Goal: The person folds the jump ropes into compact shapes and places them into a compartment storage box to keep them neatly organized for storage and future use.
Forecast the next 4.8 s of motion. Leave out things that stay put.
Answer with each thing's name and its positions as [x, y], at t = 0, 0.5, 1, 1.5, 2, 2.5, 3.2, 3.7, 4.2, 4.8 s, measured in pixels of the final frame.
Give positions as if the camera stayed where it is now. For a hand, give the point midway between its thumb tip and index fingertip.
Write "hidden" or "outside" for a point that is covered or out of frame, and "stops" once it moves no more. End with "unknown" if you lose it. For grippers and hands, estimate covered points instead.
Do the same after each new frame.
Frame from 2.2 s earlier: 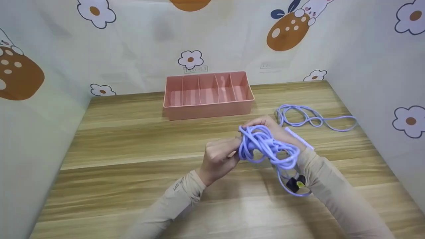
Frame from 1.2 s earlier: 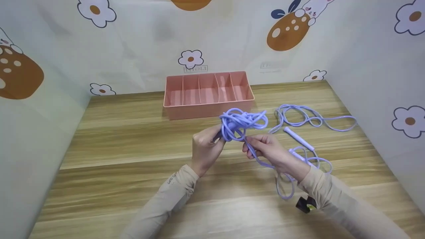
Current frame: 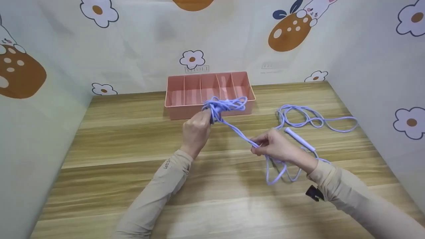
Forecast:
purple jump rope: [220, 109] [229, 120] [243, 137] [256, 160] [257, 156] [239, 134] [219, 116] [227, 121] [235, 148] [257, 172]
left hand: [207, 115] [215, 124] [231, 139] [238, 157] [238, 156] [226, 138] [211, 123] [215, 131] [229, 149] [238, 171]
right hand: [248, 149] [255, 140] [247, 127] [247, 129] [240, 132] unknown

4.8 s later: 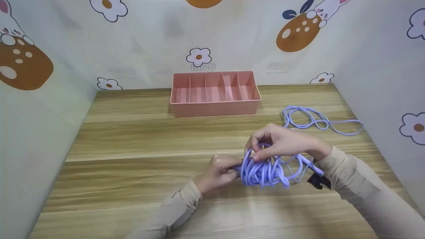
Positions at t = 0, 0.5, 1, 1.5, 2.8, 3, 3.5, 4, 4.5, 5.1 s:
purple jump rope: [263, 172] [259, 166] [245, 142] [228, 126] [252, 168] [251, 167] [243, 151] [240, 145] stops
left hand: [243, 170] [244, 167] [232, 149] [219, 135] [235, 165] [233, 165] [229, 157] [226, 154] [227, 155] [227, 157]
right hand: [254, 159] [249, 148] [244, 142] [238, 158] [239, 152] [239, 138] [251, 125] [253, 130] [260, 125] [253, 127]

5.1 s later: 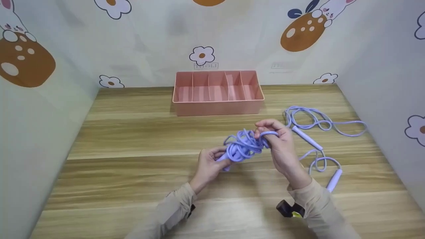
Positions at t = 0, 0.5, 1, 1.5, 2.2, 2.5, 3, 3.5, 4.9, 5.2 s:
purple jump rope: [243, 146] [245, 152] [256, 169] [237, 128] [217, 121] [229, 128] [253, 172] [239, 157] [239, 148] [237, 144]
left hand: [230, 157] [232, 163] [237, 177] [225, 146] [209, 135] [216, 140] [231, 169] [225, 167] [229, 164] [227, 163]
right hand: [257, 127] [252, 133] [241, 125] [242, 136] [234, 171] [230, 180] [244, 143] [261, 131] [262, 128] [257, 130]

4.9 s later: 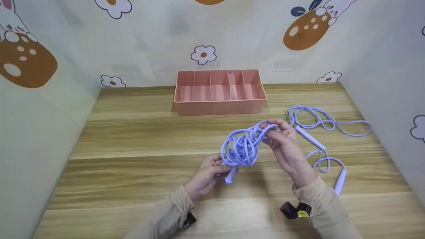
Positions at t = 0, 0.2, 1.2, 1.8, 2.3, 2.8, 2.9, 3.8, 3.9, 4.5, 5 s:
purple jump rope: [241, 149] [239, 145] [239, 145] [239, 142] [238, 139] [236, 138] [236, 138] [237, 137] [237, 135] [241, 135] [242, 128]
left hand: [230, 165] [229, 163] [229, 163] [230, 161] [231, 158] [229, 158] [229, 158] [228, 153] [227, 152] [230, 152] [235, 145]
right hand: [264, 129] [259, 131] [266, 136] [261, 135] [262, 127] [257, 135] [257, 137] [253, 144] [249, 146] [255, 150] [249, 148]

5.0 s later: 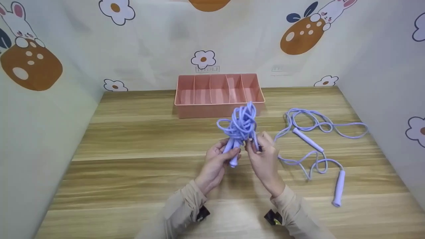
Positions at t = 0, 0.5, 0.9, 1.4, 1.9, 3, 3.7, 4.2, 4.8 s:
purple jump rope: [240, 129] [230, 120] [242, 125] [235, 109] [225, 83] [220, 85] stops
left hand: [234, 146] [227, 136] [231, 139] [227, 128] [219, 101] [219, 96] [218, 99] [214, 103] [216, 103]
right hand: [247, 148] [233, 148] [234, 145] [234, 131] [224, 103] [222, 93] [220, 95] [220, 97] [223, 103]

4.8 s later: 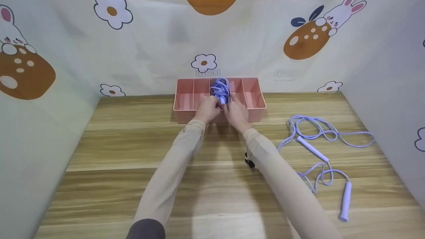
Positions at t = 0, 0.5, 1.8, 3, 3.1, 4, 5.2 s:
purple jump rope: [313, 149] [313, 149] [313, 149] [313, 149] [313, 149] [322, 158] [319, 144]
left hand: [217, 109] [220, 105] [263, 133] [307, 147] [309, 148] [307, 156] [317, 143]
right hand: [224, 109] [229, 105] [303, 133] [350, 179] [350, 181] [336, 180] [328, 126]

